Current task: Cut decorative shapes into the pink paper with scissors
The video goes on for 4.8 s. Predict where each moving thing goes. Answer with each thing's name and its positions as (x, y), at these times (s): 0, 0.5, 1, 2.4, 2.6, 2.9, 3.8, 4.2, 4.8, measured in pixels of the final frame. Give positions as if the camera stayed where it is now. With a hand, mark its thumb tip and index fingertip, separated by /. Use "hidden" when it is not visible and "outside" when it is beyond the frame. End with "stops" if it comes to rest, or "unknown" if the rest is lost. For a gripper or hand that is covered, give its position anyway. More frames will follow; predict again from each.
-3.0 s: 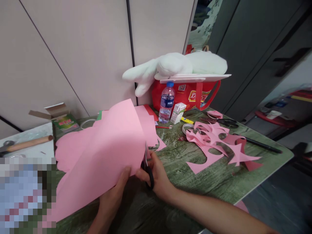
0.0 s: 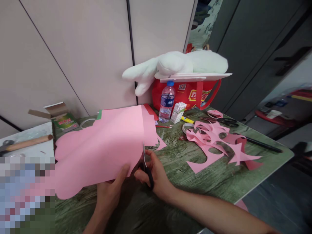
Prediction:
large pink paper sheet: (105, 151) (104, 148) (107, 150) (110, 147) (110, 147) (110, 147) (110, 145) (110, 144) (110, 142)
left hand: (125, 163)/(120, 161) (123, 162)/(118, 156) (129, 164)/(128, 180) (129, 163)/(124, 179) (129, 163)/(125, 178) (129, 163)/(125, 179) (128, 163)/(123, 178) (127, 163)/(123, 177) (124, 161)/(121, 174)

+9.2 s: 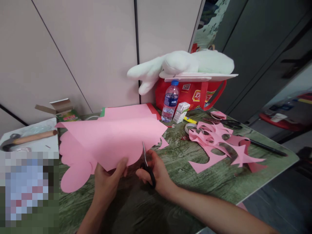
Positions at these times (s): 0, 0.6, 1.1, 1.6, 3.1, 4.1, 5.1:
large pink paper sheet: (118, 139) (119, 140) (121, 141) (122, 141) (125, 137) (125, 137) (129, 141)
left hand: (128, 158)/(123, 168) (130, 158)/(127, 172) (131, 161)/(127, 175) (130, 161)/(126, 175) (126, 157)/(123, 174) (127, 157)/(128, 162) (132, 159)/(133, 163)

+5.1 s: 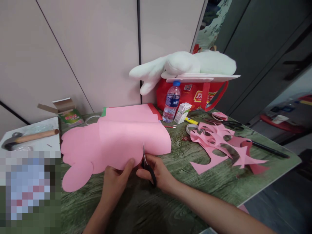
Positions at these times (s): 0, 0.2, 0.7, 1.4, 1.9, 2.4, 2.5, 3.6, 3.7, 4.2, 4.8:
left hand: (134, 159)/(134, 163) (134, 160)/(135, 166) (135, 161)/(135, 167) (135, 162)/(134, 164) (134, 161)/(134, 162) (133, 162)/(133, 170) (133, 161)/(132, 172) (133, 162)/(132, 171) stops

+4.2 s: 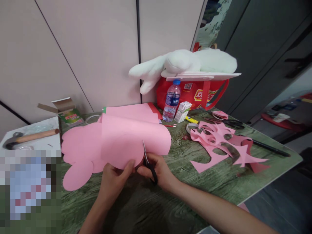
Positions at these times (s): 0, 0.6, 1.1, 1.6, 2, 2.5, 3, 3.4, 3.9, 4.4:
left hand: (133, 161)/(133, 170) (133, 160)/(132, 169) (131, 159)/(130, 168) (131, 157)/(131, 169) (133, 158)/(133, 170) (133, 161)/(132, 172) (134, 161)/(131, 175) (134, 162)/(130, 177) (134, 161)/(133, 174) (132, 162)/(130, 175)

